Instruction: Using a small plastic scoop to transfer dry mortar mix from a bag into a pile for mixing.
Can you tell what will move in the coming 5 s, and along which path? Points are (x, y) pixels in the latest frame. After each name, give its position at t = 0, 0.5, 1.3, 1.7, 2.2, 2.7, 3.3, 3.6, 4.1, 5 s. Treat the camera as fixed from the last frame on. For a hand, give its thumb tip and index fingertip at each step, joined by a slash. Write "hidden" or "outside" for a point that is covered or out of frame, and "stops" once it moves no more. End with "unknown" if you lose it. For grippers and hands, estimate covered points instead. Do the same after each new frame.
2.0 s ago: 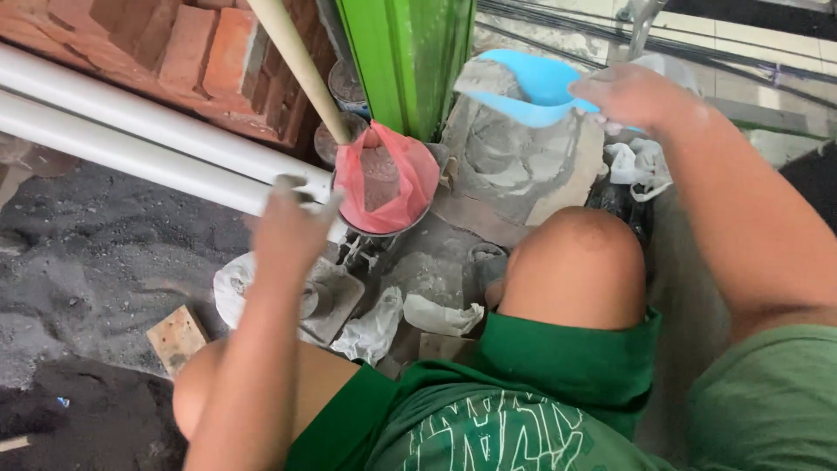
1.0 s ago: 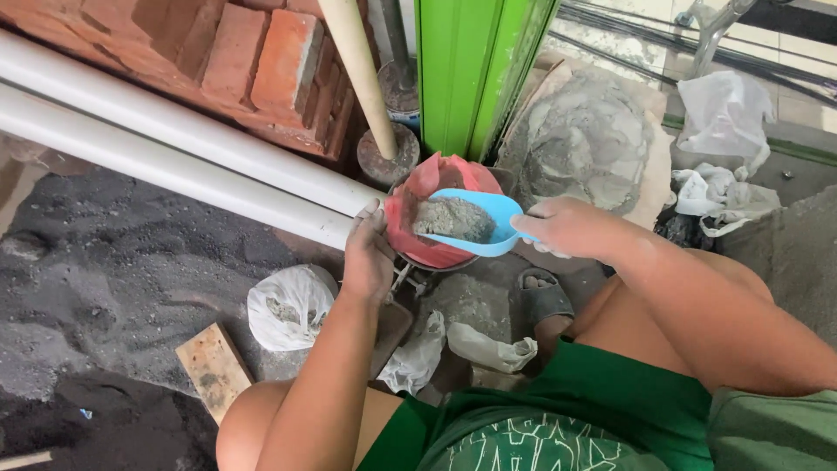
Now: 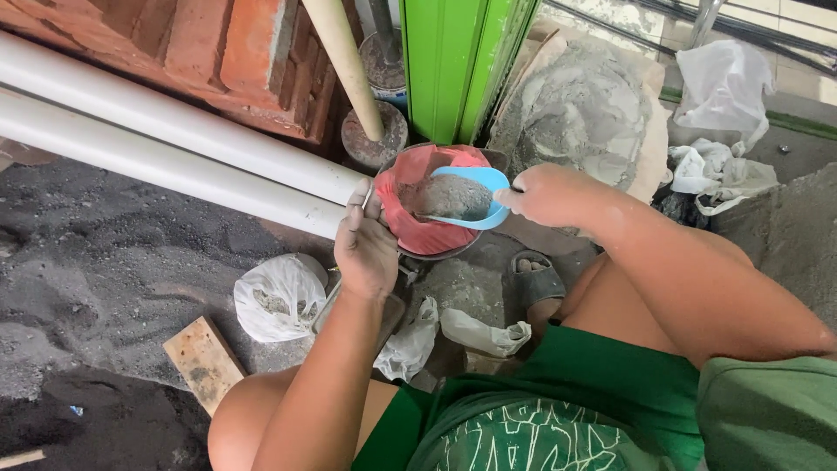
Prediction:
blue plastic scoop: (471, 198) (472, 194) (469, 193) (472, 197) (482, 189) (472, 193) (464, 183) (452, 196) (439, 203) (439, 213)
right hand: (500, 186)/(527, 214) (504, 187)/(522, 211) (501, 185)/(517, 209) (508, 186)/(526, 210) (517, 183)/(536, 200) (505, 187)/(529, 203) (495, 193)/(518, 199) (488, 212)/(503, 221) (479, 214)/(490, 231) (479, 227)/(490, 242)

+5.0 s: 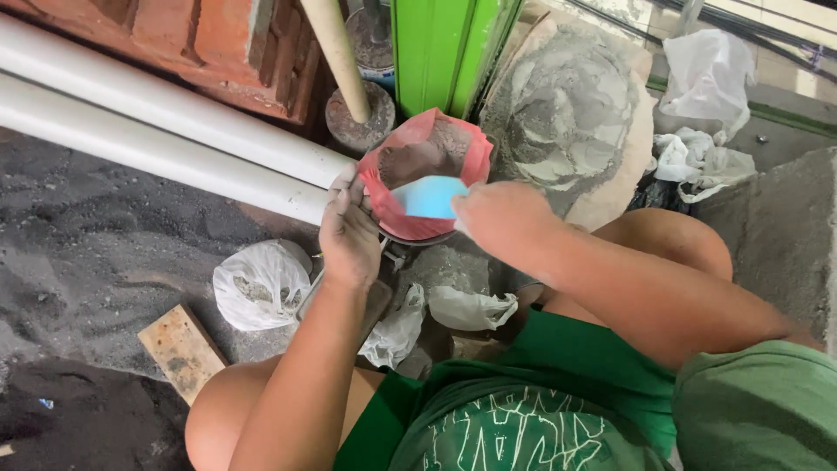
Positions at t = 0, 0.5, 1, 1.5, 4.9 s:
blue plastic scoop: (432, 198) (436, 167) (435, 160) (457, 158) (602, 74)
right hand: (472, 212)/(483, 227) (483, 191)/(488, 178) (484, 169)/(495, 165) (502, 178)/(510, 178) (640, 95)/(639, 109)

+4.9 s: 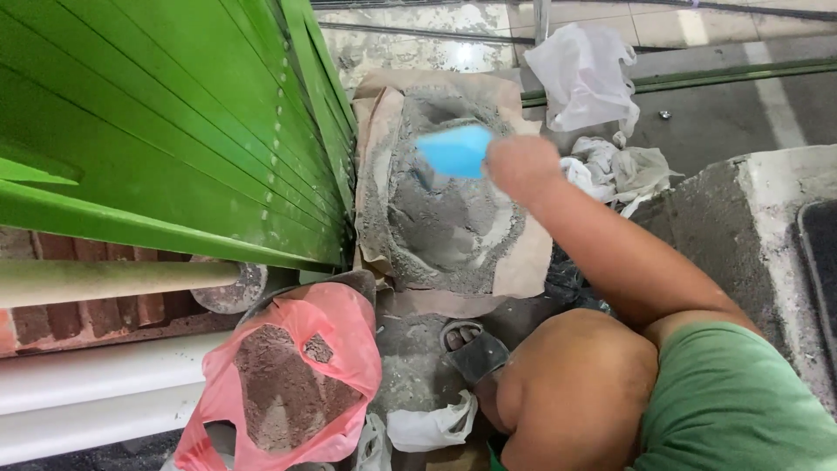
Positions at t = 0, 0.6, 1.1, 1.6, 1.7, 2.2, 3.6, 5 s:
blue plastic scoop: (456, 150) (460, 172) (474, 162) (479, 174) (470, 189) (329, 447) (313, 424) (323, 393)
right hand: (505, 161)/(510, 173) (477, 170)/(493, 181) (506, 159)/(522, 160) (518, 175)/(539, 163) (518, 182)/(540, 163) (414, 447)/(446, 448) (370, 431)/(395, 417) (379, 401)/(403, 367)

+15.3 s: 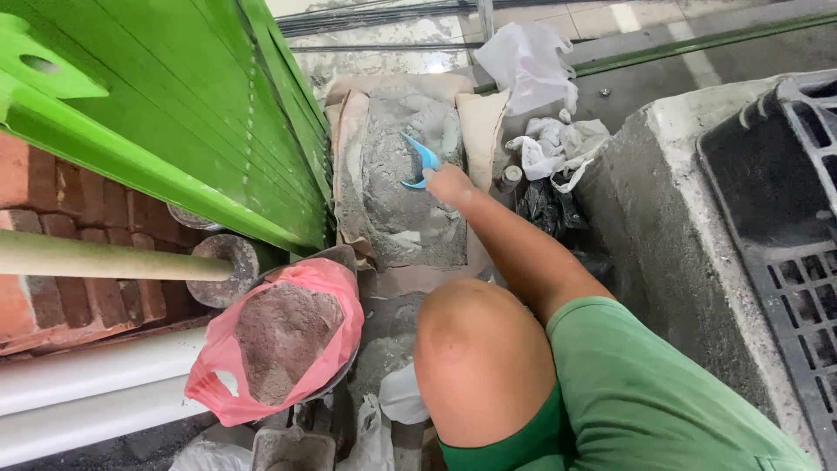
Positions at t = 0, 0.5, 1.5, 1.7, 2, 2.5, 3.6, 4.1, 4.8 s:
blue plastic scoop: (422, 161) (432, 170) (290, 347) (307, 358) (298, 363) (293, 371) (304, 348) (291, 348) (315, 351)
right hand: (429, 183)/(439, 191) (448, 186)/(457, 203) (350, 345)/(374, 358) (347, 355)/(371, 364) (333, 356)/(359, 366) (328, 364)/(352, 367) (336, 344)/(363, 347) (318, 342)/(342, 345) (348, 343)/(375, 345)

